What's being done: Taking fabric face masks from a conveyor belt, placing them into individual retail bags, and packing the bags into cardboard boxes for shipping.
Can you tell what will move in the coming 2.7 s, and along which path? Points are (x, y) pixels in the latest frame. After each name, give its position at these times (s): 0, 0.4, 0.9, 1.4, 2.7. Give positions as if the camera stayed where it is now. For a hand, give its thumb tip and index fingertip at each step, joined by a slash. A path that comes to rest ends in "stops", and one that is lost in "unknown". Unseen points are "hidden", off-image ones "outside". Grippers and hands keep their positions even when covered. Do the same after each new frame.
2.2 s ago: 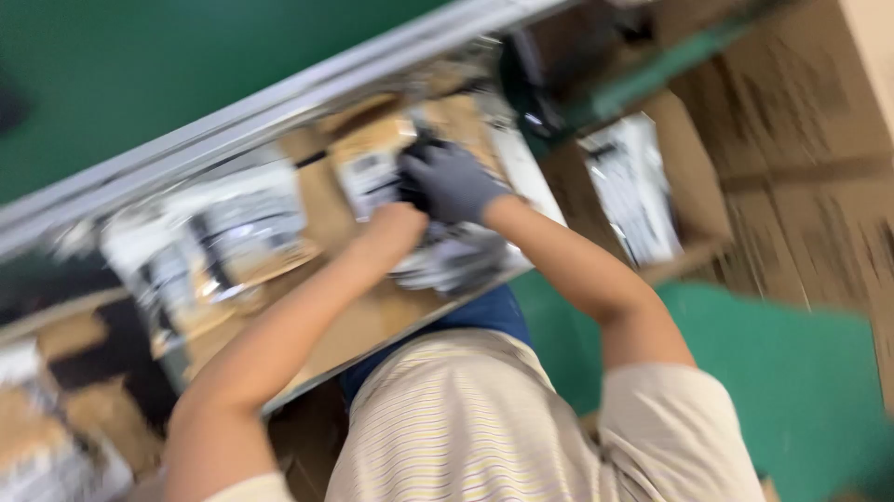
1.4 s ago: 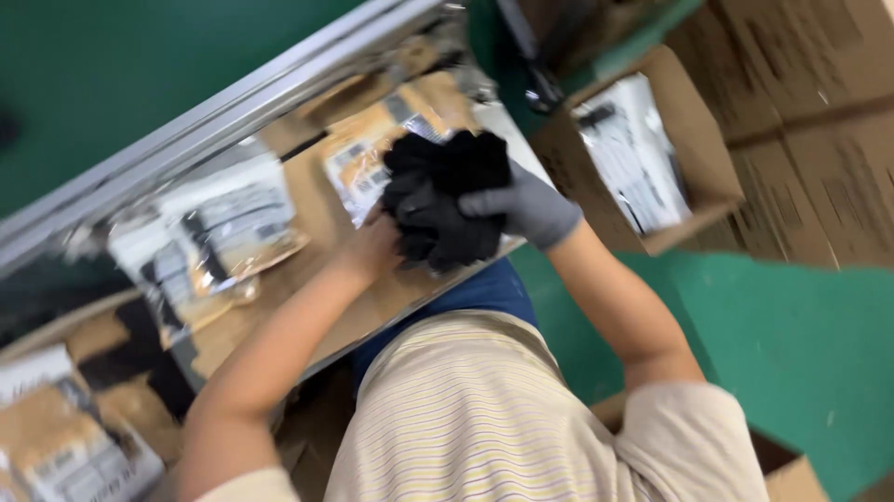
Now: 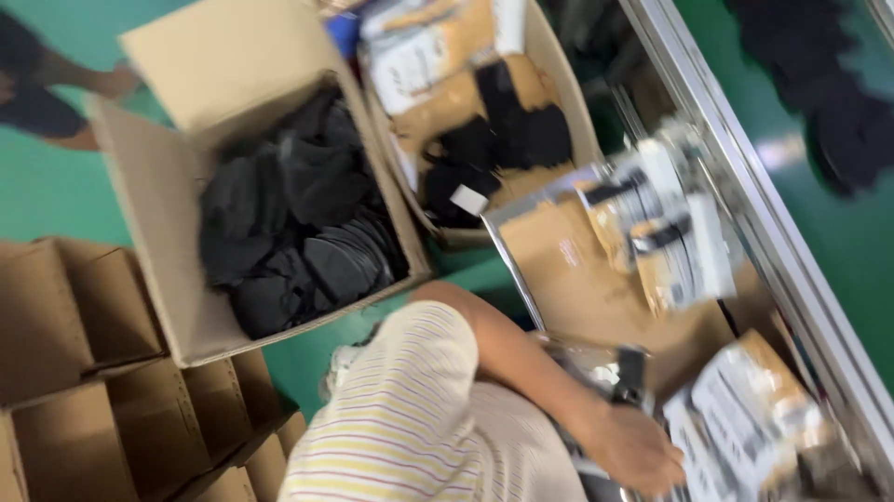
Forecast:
white and tan mask bag: (598, 404) (618, 343) (644, 263) stops
left hand: (664, 491)/(667, 478) (691, 462)/(708, 461) (701, 266)/(719, 226) (679, 215)/(689, 179) (723, 124)/(765, 75)

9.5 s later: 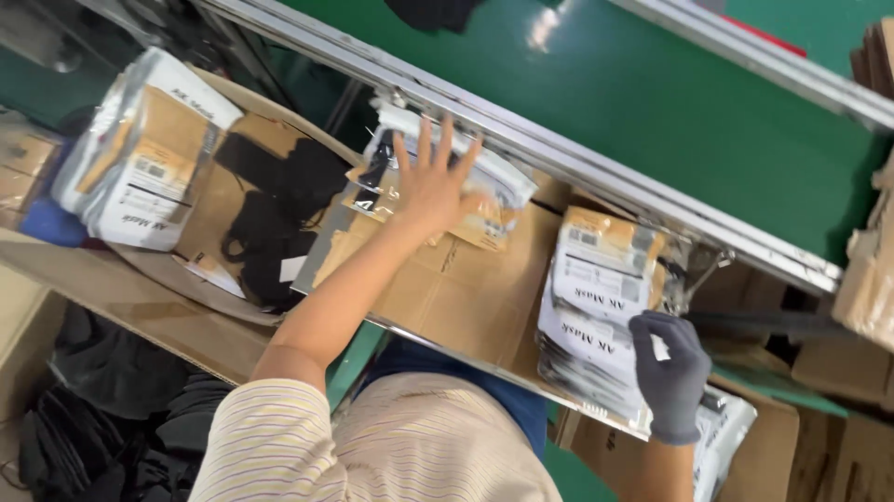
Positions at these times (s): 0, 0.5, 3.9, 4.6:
white and tan mask bag: (475, 195) (482, 174) stops
left hand: (485, 194)/(470, 145) (489, 202)/(475, 154) (565, 198)/(579, 129) (565, 197)/(579, 122)
right hand: (636, 322)/(638, 318) (693, 185)/(707, 196) unknown

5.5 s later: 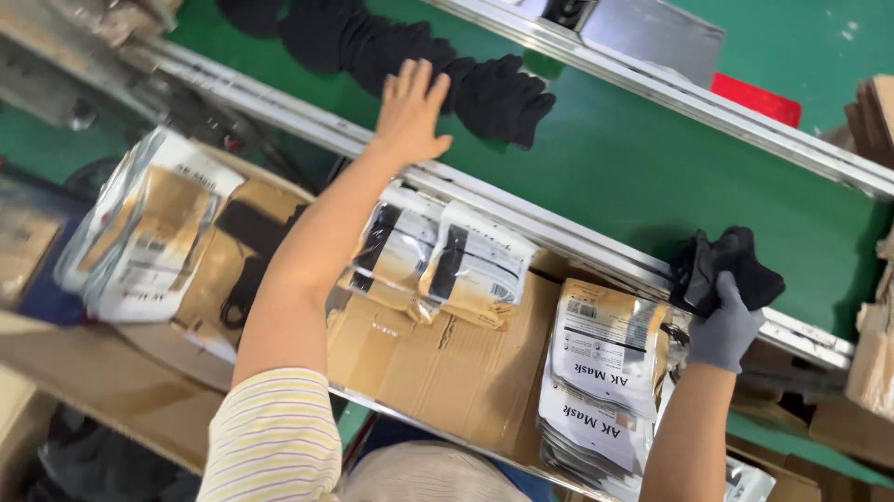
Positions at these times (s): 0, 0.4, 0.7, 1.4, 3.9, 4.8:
stack of black fabric masks: (726, 272) (723, 281) (722, 282) (624, 337) (654, 375) hidden
white and tan mask bag: (608, 346) (608, 346) (608, 346) (608, 346) (608, 307) (562, 450)
bunch of black fabric masks: (398, 63) (478, 69) (488, 96) hidden hidden hidden
left hand: (448, 134)/(444, 81) (463, 85)/(476, 66) (499, 150)/(522, 108) (594, 372)/(637, 271) (656, 381)/(644, 375) (624, 447)/(620, 438)
right hand: (728, 274)/(742, 263) (727, 281)/(736, 269) (729, 284)/(732, 274) (626, 355)/(671, 321) (685, 374)/(689, 376) unknown

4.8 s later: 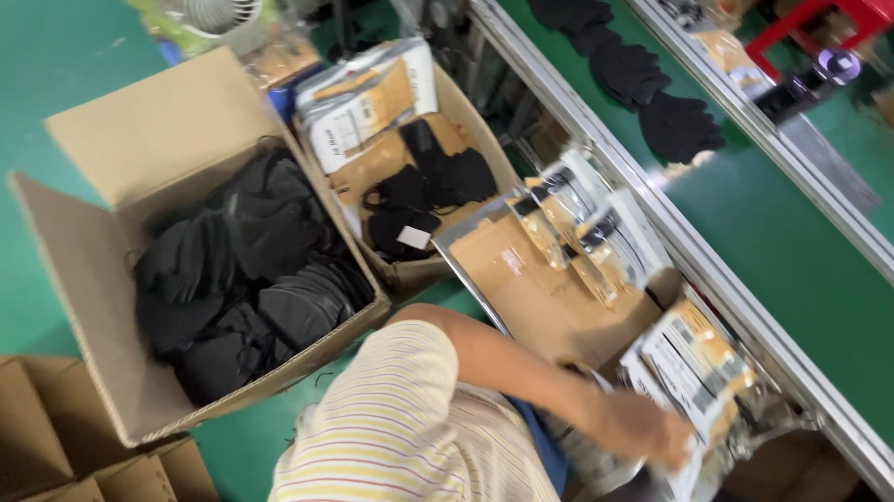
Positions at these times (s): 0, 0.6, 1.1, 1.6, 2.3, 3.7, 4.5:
white and tan mask bag: (603, 439) (590, 324) (560, 198) stops
left hand: (669, 462)/(665, 455) (632, 269)/(643, 273) (609, 257)/(633, 210) outside outside (653, 494)/(651, 490) outside

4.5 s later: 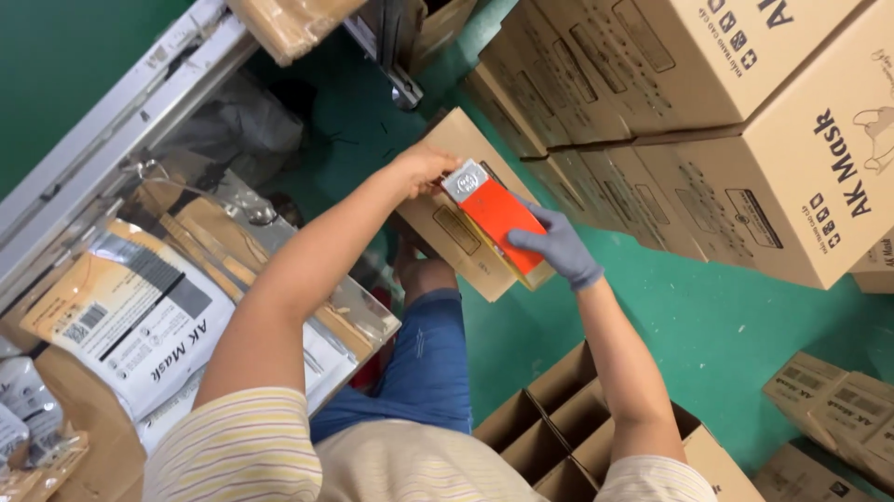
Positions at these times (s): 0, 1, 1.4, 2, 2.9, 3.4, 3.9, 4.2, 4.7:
small cardboard shipping box: (472, 206) (465, 216) (467, 222) (342, 341) (485, 194) stops
red tape dispenser with tape roll: (500, 220) (493, 227) (547, 296) (439, 381) (454, 371) (635, 20) outside outside outside
left hand: (460, 156)/(460, 170) (429, 151)/(409, 139) (414, 181)/(402, 169) (374, 381)/(355, 341) (392, 465)/(393, 437) (430, 416)/(446, 365) outside (18, 31)/outside outside
right hand: (510, 235)/(506, 199) (493, 223)/(491, 191) (561, 314)/(540, 263) (470, 373)/(456, 327) (436, 382)/(435, 321) (569, 140)/outside outside outside outside

